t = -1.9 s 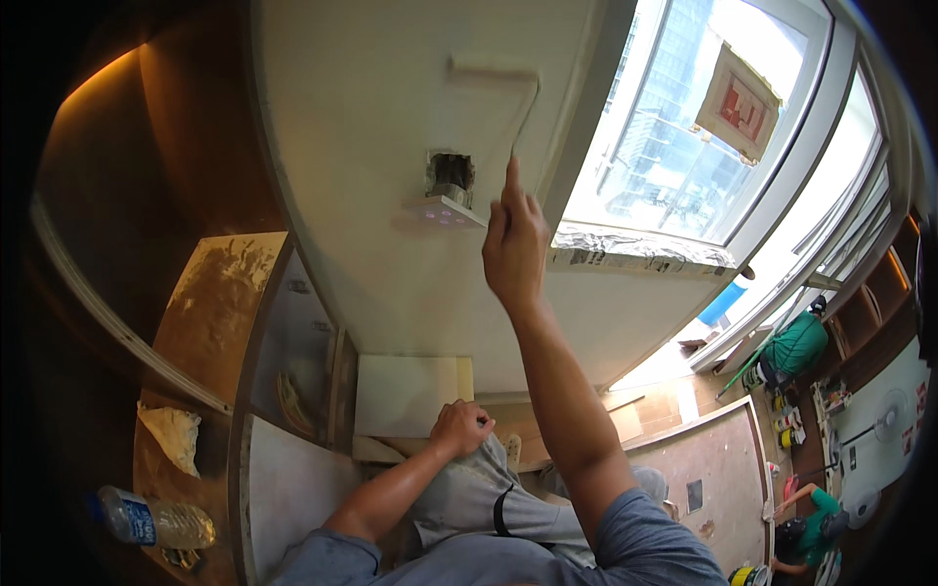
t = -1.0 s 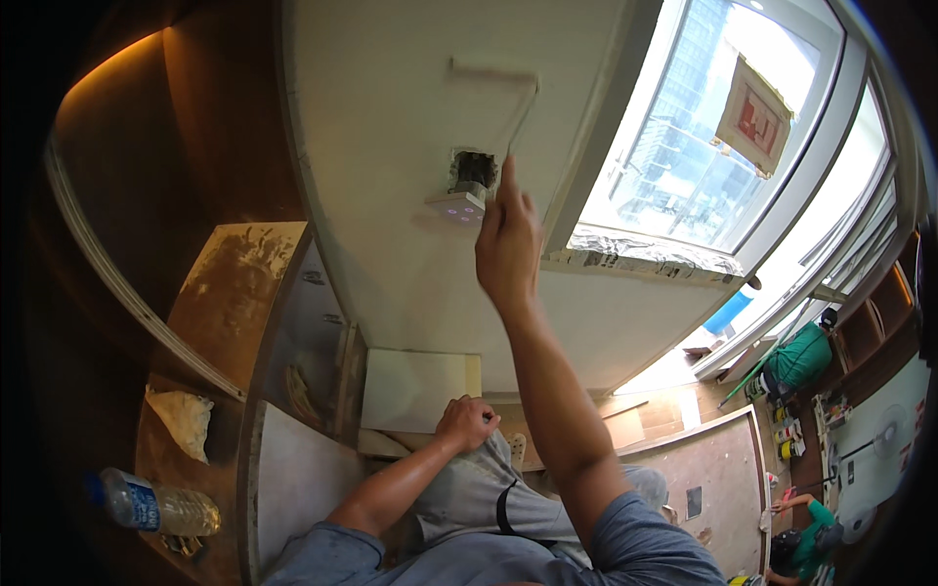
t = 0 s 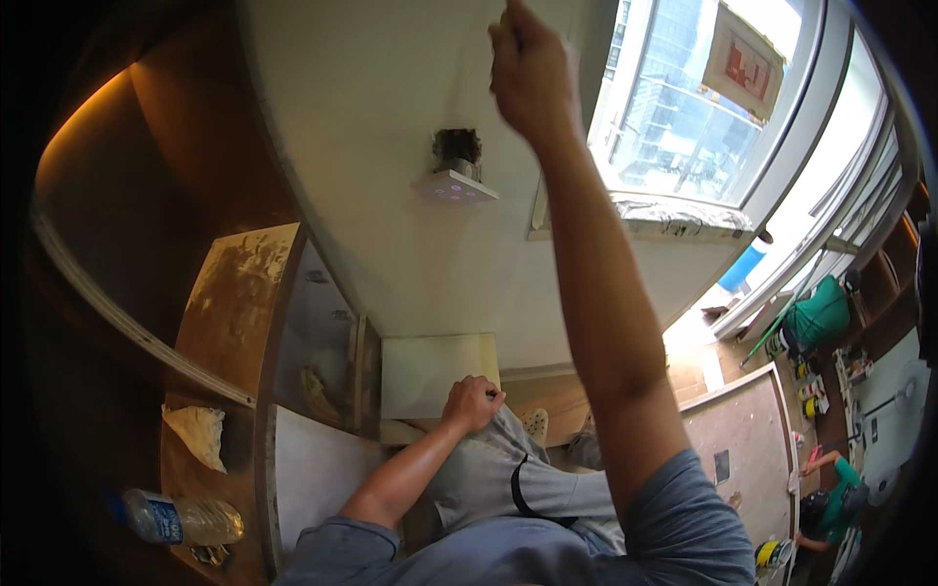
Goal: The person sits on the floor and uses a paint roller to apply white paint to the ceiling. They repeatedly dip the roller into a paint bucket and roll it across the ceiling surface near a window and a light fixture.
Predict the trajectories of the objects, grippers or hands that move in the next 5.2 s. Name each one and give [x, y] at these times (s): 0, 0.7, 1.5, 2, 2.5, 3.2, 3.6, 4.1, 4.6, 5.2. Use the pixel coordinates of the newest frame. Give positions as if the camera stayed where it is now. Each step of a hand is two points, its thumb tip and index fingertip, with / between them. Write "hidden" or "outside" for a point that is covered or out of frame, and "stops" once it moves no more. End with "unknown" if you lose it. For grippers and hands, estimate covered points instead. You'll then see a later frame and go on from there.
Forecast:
small paint roller with yellow handle: [482, 128] [521, 136] [511, 157] [512, 176] [506, 201] [493, 308] [486, 330] [496, 303] [521, 202] [515, 204]
white light switch panel with glowing buttons: [456, 188] [456, 188] [441, 191] [432, 183] [432, 182] [449, 190] stops
left hand: [503, 394]/[495, 397] [460, 295]/[419, 279] [440, 171]/[415, 171] [427, 159]/[413, 167] [431, 160]/[413, 170] [478, 313]/[434, 296] [500, 400]/[476, 390] stops
right hand: [504, 36]/[515, 1] [530, 252]/[540, 214] [515, 273]/[526, 237] [513, 287]/[525, 252] [517, 308]/[525, 272] [503, 370]/[506, 350] [493, 363]/[490, 358] [510, 357]/[512, 345] [532, 310]/[538, 283] [525, 312]/[531, 287]

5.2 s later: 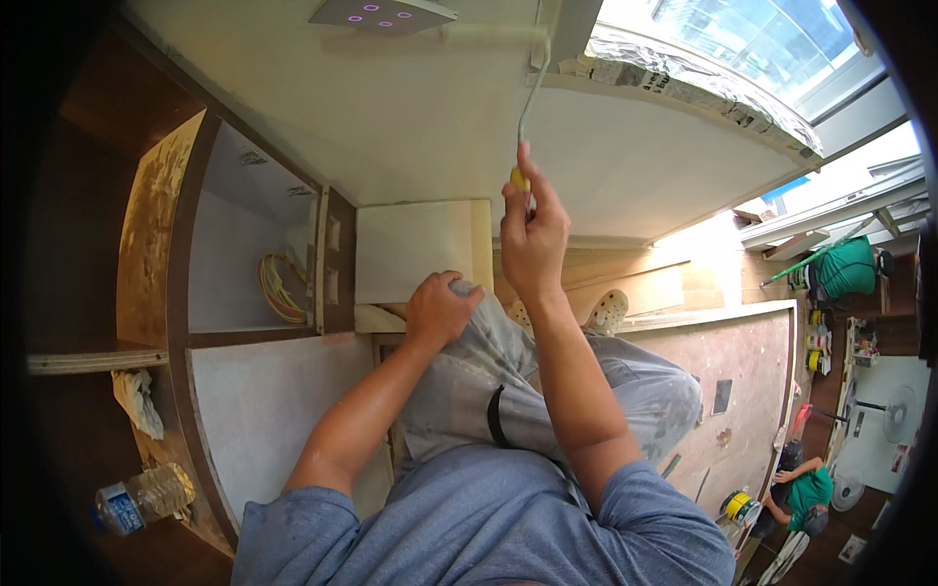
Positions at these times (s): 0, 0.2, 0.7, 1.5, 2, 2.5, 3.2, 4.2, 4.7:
small paint roller with yellow handle: [500, 32] [489, 116] outside [523, 106] [480, 17] [478, 93] [477, 109] [696, 257] [691, 256]
left hand: [478, 290]/[457, 279] [478, 291]/[456, 279] [477, 290]/[454, 278] [475, 289]/[453, 277] [467, 291]/[445, 279] [461, 290]/[441, 279] [461, 287]/[441, 278] [489, 292]/[466, 325] unknown
right hand: [511, 188]/[522, 151] [508, 229]/[515, 195] [509, 161]/[521, 115] [514, 241]/[524, 206] [455, 160]/[471, 121] [453, 208]/[469, 174] [460, 222]/[474, 188] [663, 329]/[667, 322] [664, 331]/[662, 322]

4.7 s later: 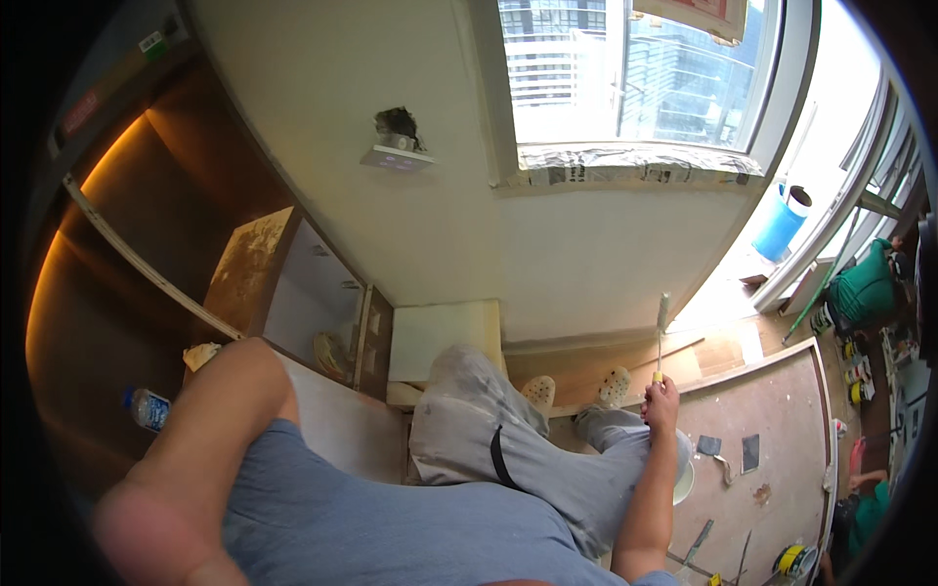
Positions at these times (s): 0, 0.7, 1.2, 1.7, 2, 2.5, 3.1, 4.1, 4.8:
small paint roller with yellow handle: [664, 311] [656, 308] [657, 309] [656, 308] [654, 316] [640, 317] stops

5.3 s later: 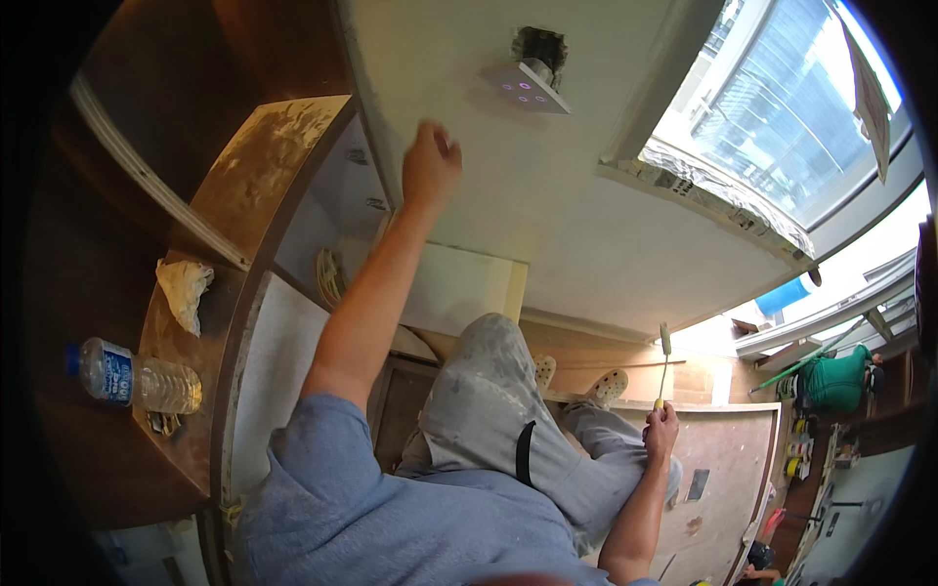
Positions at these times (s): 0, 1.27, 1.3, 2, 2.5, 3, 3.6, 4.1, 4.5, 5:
small paint roller with yellow handle: [665, 340] [632, 490] [632, 490] [639, 485] [636, 481] [630, 483] [634, 481] [640, 485] [760, 410] [628, 216]
left hand: [458, 144]/[449, 138] [477, 274]/[456, 272] [477, 277]/[456, 274] [477, 279]/[464, 268] [475, 276]/[450, 274] [477, 282]/[448, 284] [481, 282]/[458, 286] [488, 300]/[480, 297] [500, 314]/[487, 311] [505, 317]/[493, 316]
right hand: [655, 410]/[655, 404] [611, 519]/[616, 512] [610, 516]/[615, 509] [613, 500]/[613, 499] [612, 501]/[615, 497] [613, 497]/[613, 496] [613, 503]/[617, 497] [617, 524]/[610, 525] [709, 504]/[713, 491] [640, 297]/[643, 272]

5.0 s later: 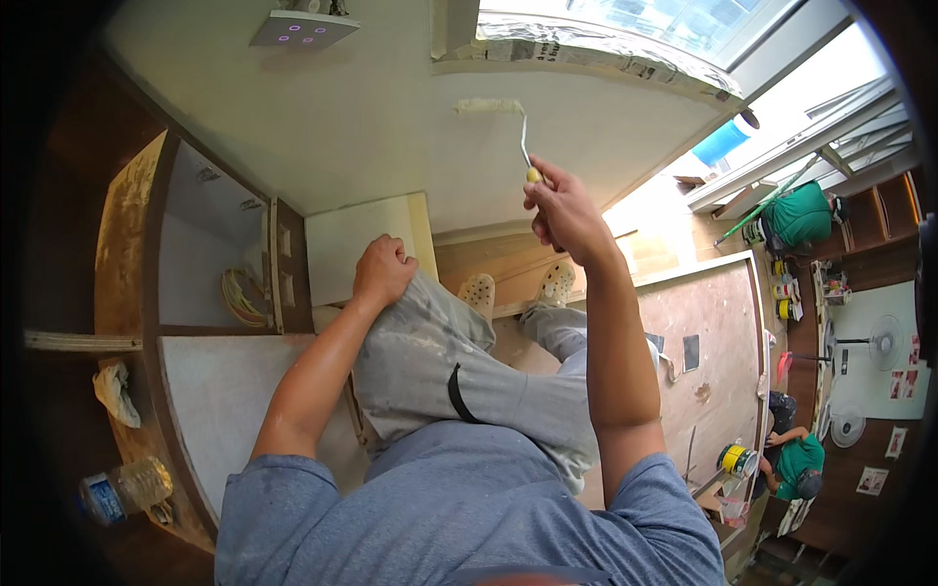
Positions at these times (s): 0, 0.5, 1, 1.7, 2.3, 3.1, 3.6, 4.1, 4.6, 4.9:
small paint roller with yellow handle: [488, 105] [476, 115] [462, 192] [455, 197] [457, 87] [452, 77] [449, 75] [447, 165] [451, 205] [452, 185]
right hand: [532, 190]/[532, 161] [513, 179]/[517, 163] [481, 222]/[481, 214] [472, 231]/[471, 223] [519, 132]/[511, 118] [512, 125]/[508, 112] [509, 132]/[509, 116] [468, 204]/[470, 193] [459, 228]/[460, 222] [467, 220]/[467, 213]

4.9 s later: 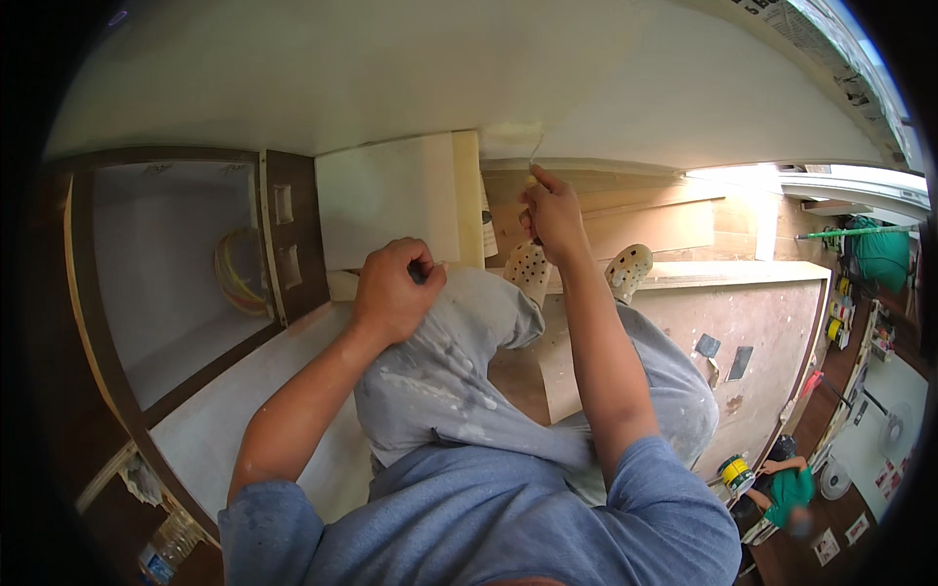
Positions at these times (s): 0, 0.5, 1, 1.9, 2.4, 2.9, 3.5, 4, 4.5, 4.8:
small paint roller with yellow handle: [513, 130] [506, 147] [505, 146] [493, 74] outside outside [497, 105] [508, 135] [512, 136] [528, 79]
left hand: [441, 268]/[423, 272] [421, 267]/[402, 272] [423, 265]/[404, 271] [442, 251]/[428, 255] [446, 250]/[434, 253] [446, 249]/[431, 253] [448, 258]/[433, 263] [443, 259]/[422, 267] [448, 255]/[427, 264] [451, 251]/[434, 256]
right hand: [528, 188]/[530, 169] [508, 184]/[512, 169] [504, 187]/[504, 171] [522, 183]/[537, 143] [523, 224]/[551, 129] [534, 215]/[556, 130] [518, 186]/[529, 159] [518, 188]/[521, 168] [526, 186]/[528, 168] [570, 184]/[573, 147]

